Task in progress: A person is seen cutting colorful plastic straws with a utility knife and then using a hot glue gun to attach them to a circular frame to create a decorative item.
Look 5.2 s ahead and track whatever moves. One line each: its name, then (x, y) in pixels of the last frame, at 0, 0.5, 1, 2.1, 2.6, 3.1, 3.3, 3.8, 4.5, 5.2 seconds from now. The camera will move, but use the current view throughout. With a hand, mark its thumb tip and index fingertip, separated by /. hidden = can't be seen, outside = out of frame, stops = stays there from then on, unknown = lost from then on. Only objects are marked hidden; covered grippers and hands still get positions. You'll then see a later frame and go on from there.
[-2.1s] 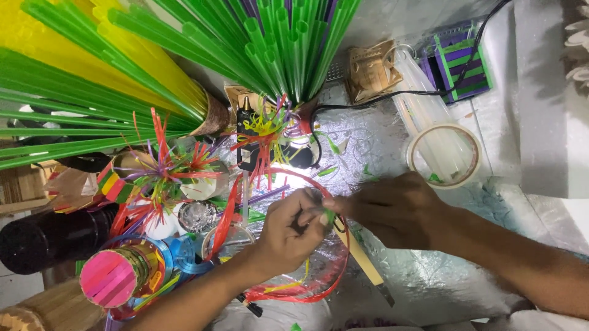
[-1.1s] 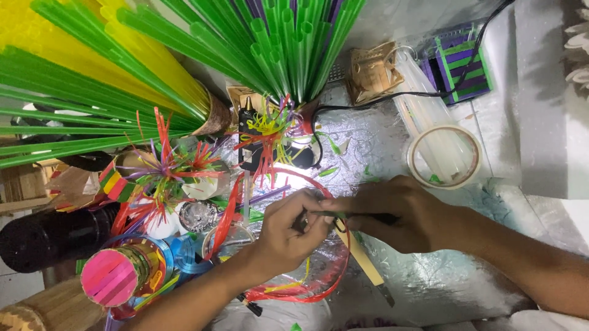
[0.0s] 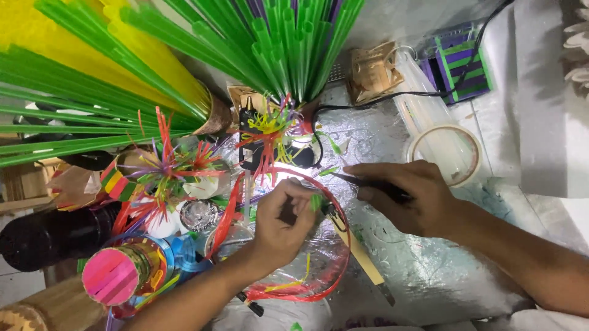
black-handled scissors: (375, 186) (390, 176) (373, 174) stops
small green straw piece: (316, 202) (329, 217) (332, 221) (363, 223) (382, 230) (376, 224) (377, 220) (369, 212) (361, 196) (348, 183)
multicolored straw flower bunch: (269, 134) (269, 134) (269, 134) (216, 173) (313, 154) (322, 150) (323, 150) (345, 168) (349, 166) (341, 166)
left hand: (315, 201)/(316, 200) (324, 205)/(328, 202) (326, 209)/(331, 204) (288, 164)/(288, 148) (317, 191)/(338, 184) (320, 182)/(332, 183) (321, 185)/(325, 181) (335, 199)/(332, 182) (342, 205)/(337, 184) (346, 202)/(340, 194)
right hand: (362, 190)/(350, 168) (353, 201)/(348, 189) (337, 211)/(333, 217) (361, 207)/(359, 214) (377, 214)/(376, 222) (370, 204)/(367, 213) (376, 199)/(372, 207) (371, 197)/(368, 204) (366, 186)/(363, 192) (355, 192)/(355, 190)

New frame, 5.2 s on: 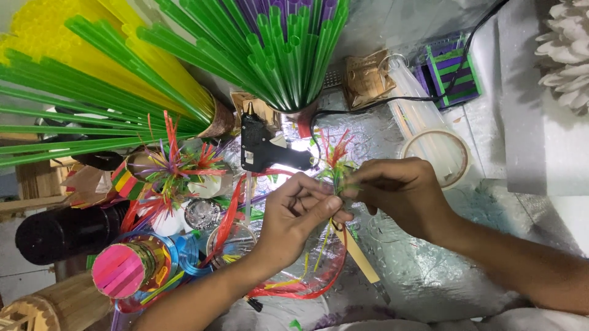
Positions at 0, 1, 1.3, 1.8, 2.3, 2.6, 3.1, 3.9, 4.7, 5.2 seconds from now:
small green straw piece: (342, 184) (339, 193) (342, 199) (344, 204) (356, 198) (353, 204) hidden hidden hidden hidden
multicolored straw flower bunch: (335, 168) (342, 175) (346, 183) (348, 184) (343, 170) (342, 168) (306, 150) (273, 167) (161, 191) (240, 147)
black hot glue gun: (261, 150) (261, 150) (261, 150) (261, 150) (261, 150) (261, 150) (261, 150) (261, 150) (249, 154) (386, 200)
left hand: (339, 202)/(334, 195) (334, 200)/(326, 203) (328, 199)/(319, 210) (334, 200)/(325, 210) (331, 197)/(325, 200) (332, 196)/(325, 199) (306, 185)/(304, 187) (277, 212)/(243, 177) (219, 220)/(197, 197) (270, 193)/(261, 190)
right hand: (348, 193)/(348, 191) (344, 195)/(352, 200) (348, 199)/(351, 194) (349, 198)/(352, 187) (358, 195)/(356, 192) (355, 195)/(353, 190) (345, 204)/(343, 210) (338, 186)/(348, 188) (266, 173)/(270, 139) (373, 229)/(350, 193)

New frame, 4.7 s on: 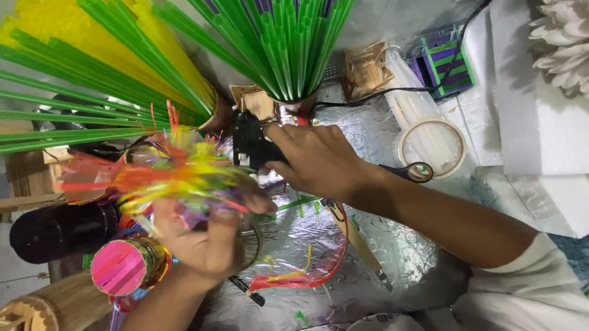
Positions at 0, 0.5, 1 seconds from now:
multicolored straw flower bunch: (170, 177) (247, 133) (304, 127)
black hot glue gun: (252, 144) (394, 181) (377, 196)
left hand: (229, 205)/(206, 183) (278, 179)/(269, 176) (306, 172)/(304, 174)
right hand: (268, 165)/(271, 132) (378, 214)/(353, 181) (360, 215)/(351, 191)

